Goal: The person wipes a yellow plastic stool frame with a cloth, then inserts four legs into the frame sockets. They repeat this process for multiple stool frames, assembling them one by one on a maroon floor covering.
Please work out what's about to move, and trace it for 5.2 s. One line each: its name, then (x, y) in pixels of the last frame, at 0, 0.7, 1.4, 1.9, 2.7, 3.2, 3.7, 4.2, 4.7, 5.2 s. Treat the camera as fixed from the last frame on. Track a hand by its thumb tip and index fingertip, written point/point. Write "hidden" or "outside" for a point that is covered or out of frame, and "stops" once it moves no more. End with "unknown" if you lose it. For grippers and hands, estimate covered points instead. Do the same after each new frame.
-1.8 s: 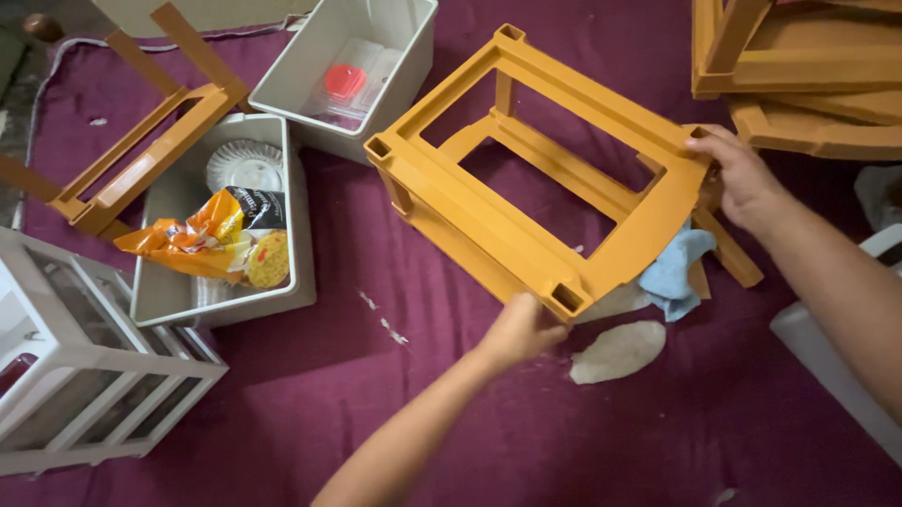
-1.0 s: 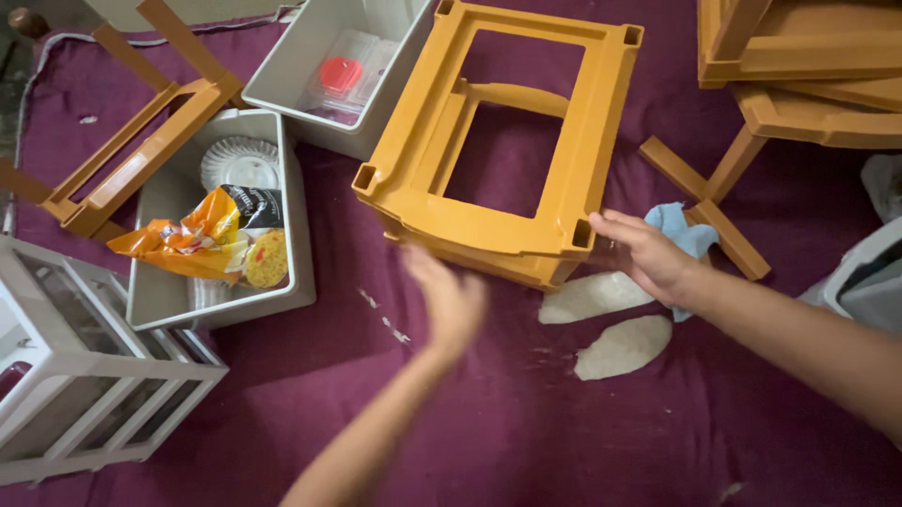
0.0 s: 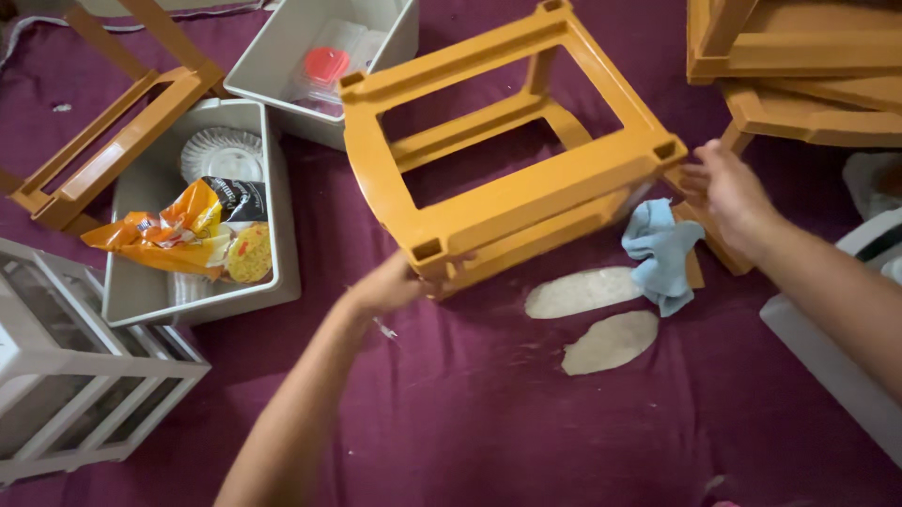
yellow plastic stool frame: (500, 148) (492, 151) (494, 151) (489, 140) (490, 143) (494, 146) (486, 152) (483, 168) (499, 158) (496, 163)
yellow plastic leg: (719, 244) (719, 244) (719, 244) (719, 244) (719, 244) (719, 244) (719, 244) (719, 244) (707, 211) (704, 204)
left hand: (450, 287)/(469, 254) (367, 208)/(407, 208) (399, 221)/(424, 223) (390, 182)/(392, 206) (390, 184)/(381, 214) (390, 188)/(388, 209) (388, 191)/(390, 214) (360, 209)/(378, 223) (432, 174)/(393, 146) (536, 271)/(545, 201)
right hand: (715, 144)/(693, 154) (649, 166)/(633, 170) (647, 171)/(630, 177) (633, 124)/(637, 145) (645, 129)/(635, 142) (642, 131)/(639, 153) (630, 147)/(634, 151) (631, 160)/(619, 182) (688, 212)/(718, 191) (681, 206)/(716, 190)

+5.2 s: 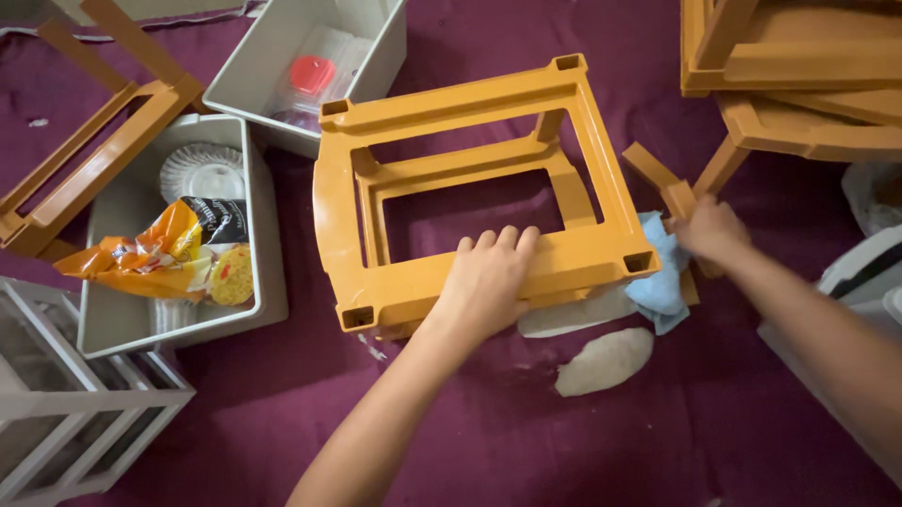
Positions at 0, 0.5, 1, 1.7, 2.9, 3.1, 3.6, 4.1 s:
yellow plastic stool frame: (476, 194) (473, 217) stops
light blue cloth: (660, 282) (660, 282) (660, 297) (506, 93) (503, 125) (495, 178) (527, 316) (649, 393)
yellow plastic leg: (695, 225) (612, 188) (587, 205) hidden (474, 174) (464, 184) (457, 168) (488, 181)
left hand: (521, 305)/(528, 233) (616, 198)/(614, 181) (586, 169)/(588, 164) (509, 149)/(561, 143) (453, 159)/(491, 152) (416, 138)/(507, 162) (401, 132)/(459, 147) (446, 133)/(465, 118)
right hand: (672, 221)/(707, 205) (620, 203)/(630, 175) (635, 261)/(632, 248) (528, 97)/(494, 73) (489, 211)/(484, 141) (498, 126)/(463, 120) (473, 270)/(474, 251) (594, 423)/(601, 378)

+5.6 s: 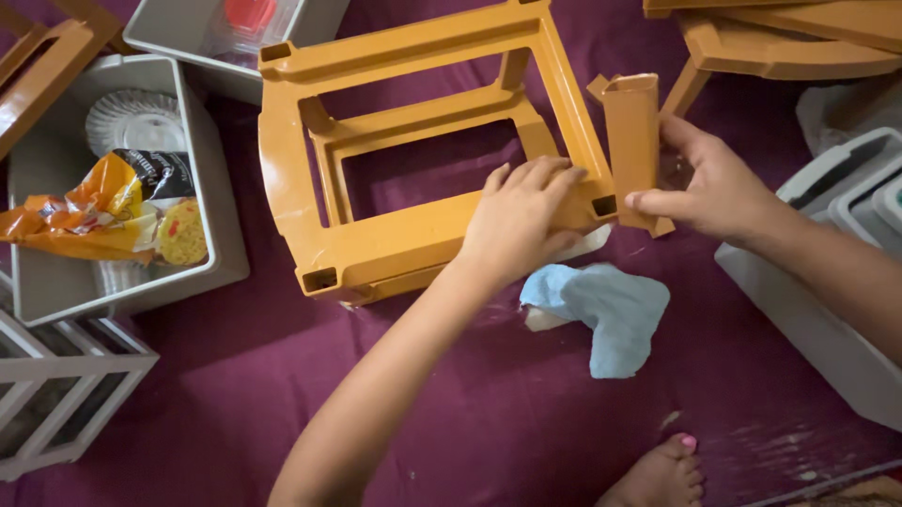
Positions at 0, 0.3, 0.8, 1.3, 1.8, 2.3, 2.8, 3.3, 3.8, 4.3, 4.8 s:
light blue cloth: (606, 310) (606, 310) (606, 310) (606, 310) (606, 310) (606, 310) (610, 316) (598, 271) (470, 151) (487, 202) (468, 209)
yellow plastic leg: (634, 151) (666, 137) (652, 155) (656, 157) (643, 133) stops
yellow plastic leg: (660, 225) (660, 225) (660, 225) (660, 225) (660, 225) (660, 225) (643, 211) (714, 305) (512, 387) (438, 160) (509, 18)
left hand: (575, 239)/(579, 170) (581, 236)/(589, 178) (567, 238)/(563, 174) (552, 227)/(563, 158) (551, 216)/(557, 154) (587, 267)/(610, 239) (569, 319)/(591, 304) (567, 259)/(576, 218) (465, 193)/(410, 99) (499, 234)/(441, 149) (447, 199)/(454, 162)
right hand: (631, 201)/(617, 135) (619, 178)/(623, 153) (627, 197)/(629, 181) (624, 202)/(625, 169) (614, 165)/(620, 156) (639, 200)/(648, 176) (626, 224)/(631, 208) (716, 293)/(669, 273) (463, 295)/(487, 185) (475, 182)/(472, 119) (480, 84)/(448, 59)

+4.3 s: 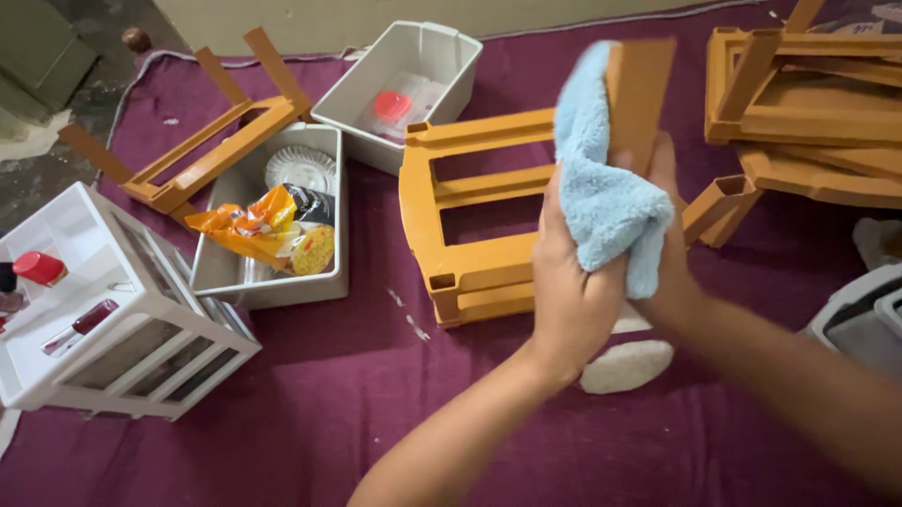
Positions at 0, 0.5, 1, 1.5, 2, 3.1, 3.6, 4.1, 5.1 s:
yellow plastic stool frame: (514, 211) (514, 211) (514, 211) (514, 211) (530, 186) (525, 193) (523, 176) (550, 180) (547, 202)
light blue cloth: (606, 190) (577, 210) (392, 241) (393, 279) stops
yellow plastic leg: (638, 106) (642, 82) (568, 146) (430, 208) (391, 240) (717, 159) stops
left hand: (605, 220)/(575, 161) (559, 209)/(568, 185) (389, 242)/(358, 228) (391, 238)/(370, 220) (414, 204)/(429, 189) (416, 212)/(420, 211) (448, 236)/(449, 241) (417, 211)/(434, 216) (455, 202)/(468, 198)
right hand: (599, 179)/(597, 147) (606, 128)/(584, 114) (559, 171)/(548, 160) (462, 255)/(457, 235) (444, 277)/(445, 256) (525, 296)/(520, 232) (642, 191)/(614, 167) (667, 181)/(664, 179) (697, 271)/(670, 283)

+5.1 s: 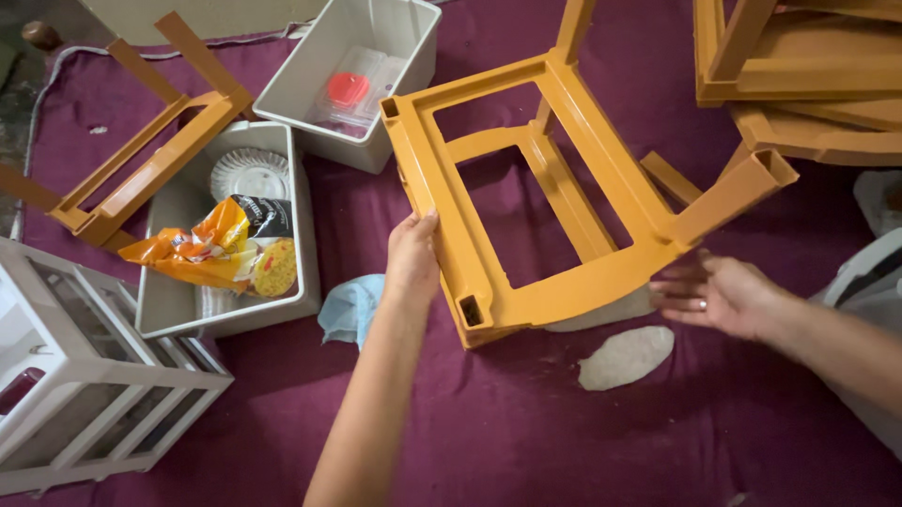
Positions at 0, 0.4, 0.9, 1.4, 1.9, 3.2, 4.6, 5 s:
yellow plastic stool frame: (533, 197) (534, 205) (557, 184) (530, 179) (520, 174) (565, 176) stops
light blue cloth: (350, 310) (350, 310) (350, 310) (350, 310) (350, 310) (476, 183) (499, 123) (539, 174)
yellow plastic leg: (672, 179) hidden hidden hidden (677, 188) (697, 98) (572, 162) (539, 126)
left hand: (433, 209)/(446, 203) (463, 230)/(462, 226) (527, 286)/(482, 280) (401, 208)/(418, 218) (356, 238)/(396, 230) (422, 148)/(423, 126) (445, 82)/(486, 92) (528, 151)/(537, 153)
right hand: (699, 258)/(671, 271) (704, 186)/(672, 195) (674, 144)/(662, 151) (634, 193)/(648, 166) (669, 188)/(685, 163) (682, 145)/(671, 162) (559, 196)/(555, 185) (537, 234)/(558, 164)

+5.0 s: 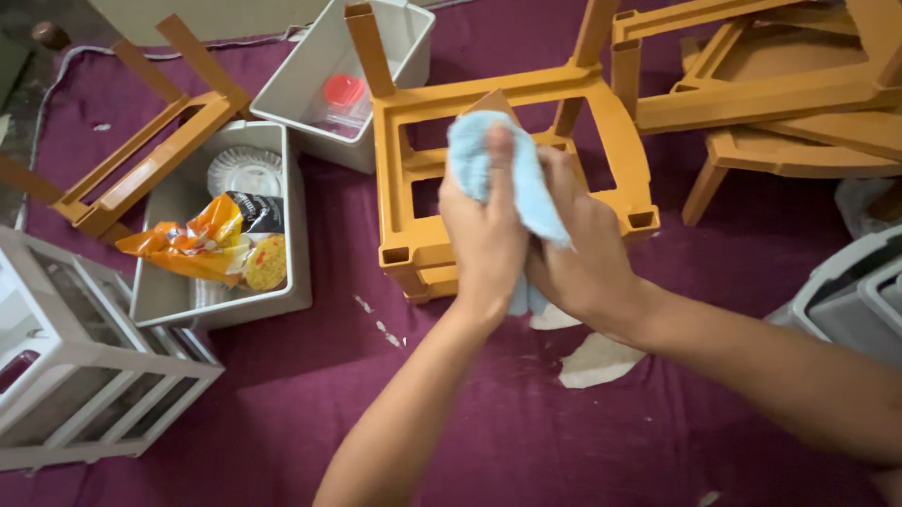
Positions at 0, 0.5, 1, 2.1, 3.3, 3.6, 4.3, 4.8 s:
yellow plastic stool frame: (510, 169) (510, 169) (510, 169) (510, 169) (468, 175) (480, 173) (489, 173) (498, 172)
light blue cloth: (510, 169) (539, 263) (510, 266) (344, 325) (354, 320) stops
yellow plastic leg: (500, 120) (566, 95) (587, 157) (469, 164) (408, 195) (398, 202) (384, 219) (385, 224)
left hand: (501, 147)/(513, 149) (525, 172)/(548, 167) (490, 179)/(533, 174) (363, 278)/(329, 260) (401, 264)/(398, 225) (399, 252)/(399, 222) (387, 258)/(391, 231) (385, 260)/(388, 232)
right hand: (511, 228)/(531, 160) (556, 110)/(533, 118) (541, 178)/(531, 213) (475, 171)/(462, 153) (392, 222)/(392, 191) (382, 234)/(380, 198) (376, 239)/(371, 204) (378, 245)/(372, 207)

